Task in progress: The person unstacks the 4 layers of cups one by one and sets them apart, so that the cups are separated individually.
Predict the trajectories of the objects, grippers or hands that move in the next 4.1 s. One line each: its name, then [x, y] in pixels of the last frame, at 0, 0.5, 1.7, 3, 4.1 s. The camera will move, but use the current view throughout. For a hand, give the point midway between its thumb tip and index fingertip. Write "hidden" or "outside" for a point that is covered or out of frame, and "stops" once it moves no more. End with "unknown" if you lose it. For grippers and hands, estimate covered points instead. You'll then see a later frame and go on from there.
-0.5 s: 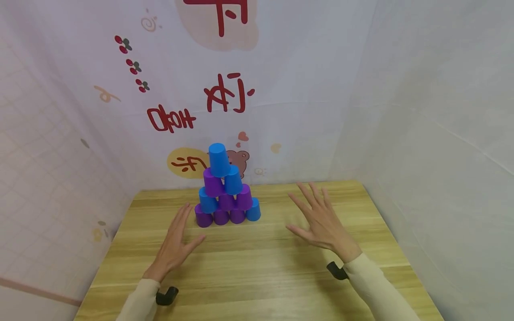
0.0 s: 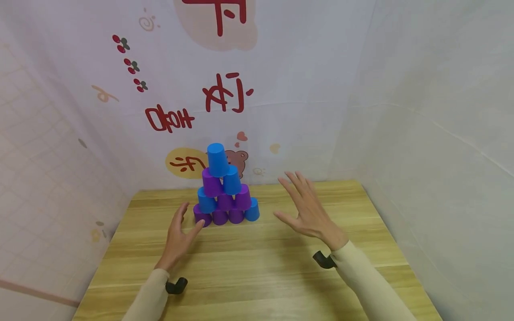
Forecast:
right hand: [277, 196] [265, 185] [239, 165] [217, 152] [214, 152]

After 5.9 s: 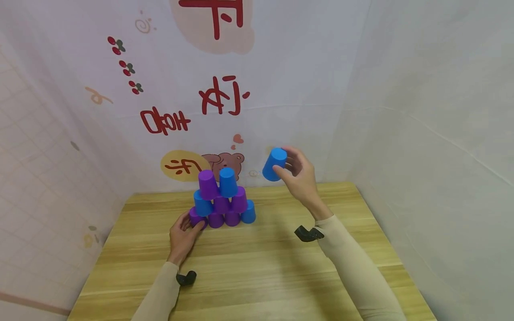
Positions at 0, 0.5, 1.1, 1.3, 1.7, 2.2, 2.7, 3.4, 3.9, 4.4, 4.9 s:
blue plastic cup: [275, 164] [278, 187] [279, 200] [279, 203] [278, 206] stops
right hand: [277, 158] [280, 181] [280, 196] [280, 199] [280, 202] [279, 204] [279, 205] [279, 201] [279, 186] [261, 180] [239, 177]

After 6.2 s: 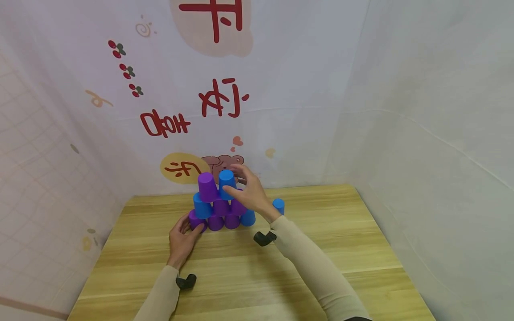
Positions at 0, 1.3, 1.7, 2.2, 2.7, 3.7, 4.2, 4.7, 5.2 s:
blue plastic cup: [227, 185] [227, 185] [228, 184] [233, 182] [249, 182] [288, 187] [296, 194] [297, 200] [295, 204]
right hand: [225, 178] [225, 178] [225, 177] [232, 176] [250, 176] [291, 183] [299, 189] [299, 196] [298, 199]

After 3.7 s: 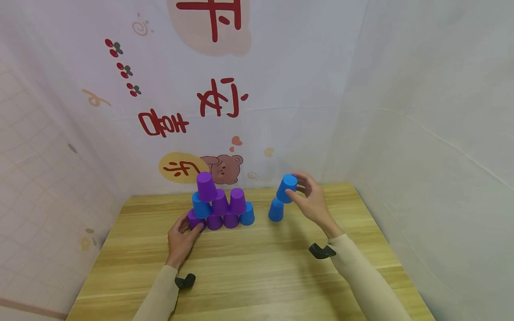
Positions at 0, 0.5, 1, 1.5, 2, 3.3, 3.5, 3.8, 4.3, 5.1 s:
blue plastic cup: [287, 188] [295, 195] [296, 201] [294, 205] [293, 208] stops
right hand: [290, 184] [298, 190] [299, 197] [297, 201] [296, 203] [295, 206] [295, 206] [295, 206] [295, 203] [284, 190]

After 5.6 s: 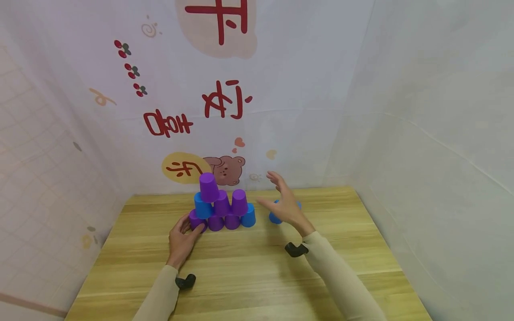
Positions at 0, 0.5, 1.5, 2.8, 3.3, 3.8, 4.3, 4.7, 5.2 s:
purple plastic cup: [209, 187] [209, 187] [209, 187] [208, 188] [208, 187] [214, 185] [226, 183] [242, 184] [262, 189]
right hand: [262, 186] [237, 184] [211, 180] [204, 180] [204, 180] [211, 178] [224, 177] [242, 178] [263, 183]

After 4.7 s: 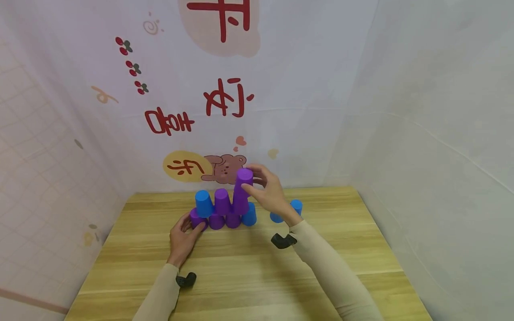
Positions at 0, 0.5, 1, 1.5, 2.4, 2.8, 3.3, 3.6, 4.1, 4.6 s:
purple plastic cup: [243, 183] [264, 188] [281, 192] [303, 192] [316, 198] [315, 205] [312, 209] [311, 210] stops
right hand: [244, 177] [264, 182] [284, 187] [306, 188] [319, 193] [318, 200] [315, 204] [314, 206] stops

